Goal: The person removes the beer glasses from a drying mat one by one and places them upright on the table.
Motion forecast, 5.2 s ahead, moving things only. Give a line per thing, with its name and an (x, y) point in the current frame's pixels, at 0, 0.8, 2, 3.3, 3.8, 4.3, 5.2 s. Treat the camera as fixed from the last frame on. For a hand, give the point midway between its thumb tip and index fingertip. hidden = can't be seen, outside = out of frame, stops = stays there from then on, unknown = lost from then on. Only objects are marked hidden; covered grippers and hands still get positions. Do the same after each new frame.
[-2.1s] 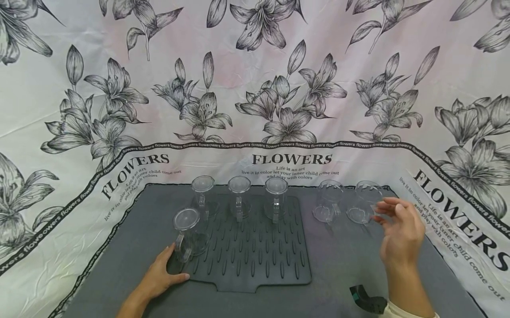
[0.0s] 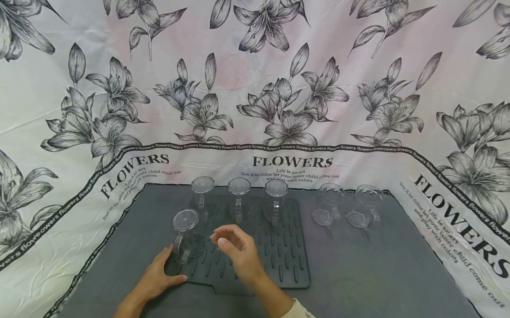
clear beer glass with handle: (190, 234) (190, 234) (190, 234) (191, 232) (202, 227) (235, 219) (280, 208)
right hand: (222, 235) (201, 244) (184, 247) (187, 249) (202, 245) (234, 236) (279, 226)

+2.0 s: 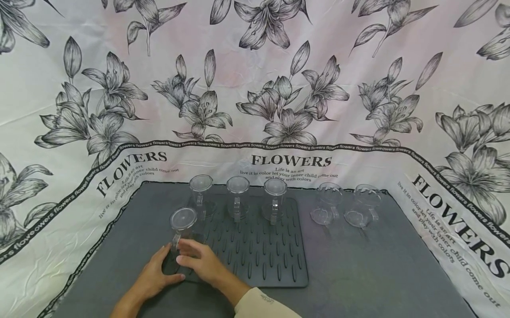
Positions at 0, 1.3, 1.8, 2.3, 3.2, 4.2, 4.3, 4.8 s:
clear beer glass with handle: (187, 231) (189, 231) (200, 226) (234, 218) (279, 207) (291, 207) (291, 208) (300, 211)
right hand: (182, 247) (185, 248) (201, 244) (233, 235) (279, 226) (302, 228) (300, 229) (296, 233)

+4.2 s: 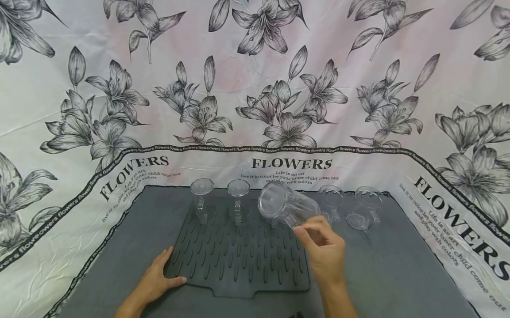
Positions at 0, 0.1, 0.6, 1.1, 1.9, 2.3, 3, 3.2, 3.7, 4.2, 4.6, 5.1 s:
clear beer glass with handle: (289, 208) (289, 209) (297, 212) (297, 214) (283, 218) (280, 219) (273, 215) (274, 215) (277, 213) (279, 212) (298, 204) (326, 192)
right hand: (300, 230) (298, 230) (294, 235) (290, 240) (279, 248) (283, 244) (294, 234) (298, 232) (290, 233) (292, 235) (310, 227) (338, 214)

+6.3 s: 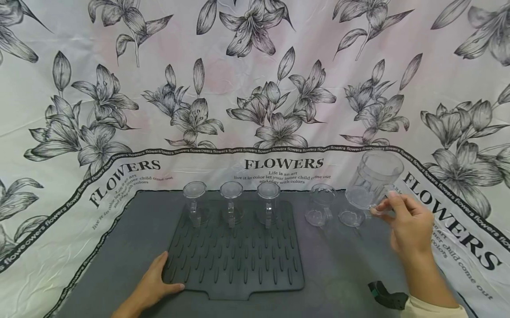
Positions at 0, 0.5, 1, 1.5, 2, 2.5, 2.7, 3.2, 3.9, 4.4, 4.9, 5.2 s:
clear beer glass with handle: (372, 180) (396, 176) (398, 186) (391, 199) (387, 205) stops
right hand: (387, 197) (413, 193) (413, 198) (404, 207) (400, 213) (400, 215) (400, 214) (426, 215) (429, 202) (417, 205) (393, 207) (378, 208)

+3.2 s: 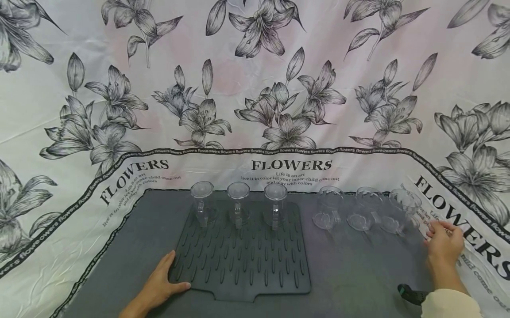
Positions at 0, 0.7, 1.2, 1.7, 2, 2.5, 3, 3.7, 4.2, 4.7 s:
right hand: (438, 220) (443, 207) (430, 210) (405, 212) (389, 213) (359, 210) (330, 205) (301, 202) (291, 205) (284, 207)

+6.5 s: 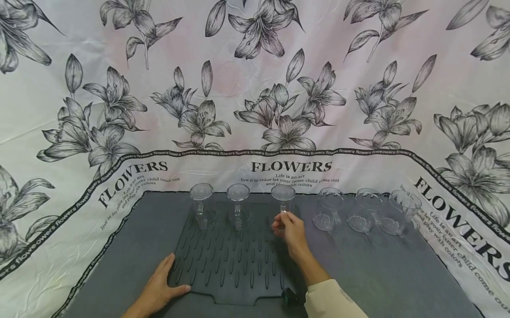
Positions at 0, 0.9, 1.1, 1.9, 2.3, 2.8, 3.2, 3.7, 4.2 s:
clear beer glass with handle: (283, 206) (312, 199) (312, 199) (309, 207) (309, 209) (305, 209) (298, 215) (293, 219) (285, 220)
right hand: (282, 215) (310, 210) (312, 210) (310, 220) (308, 223) (303, 227) (295, 232) (290, 238) (282, 244)

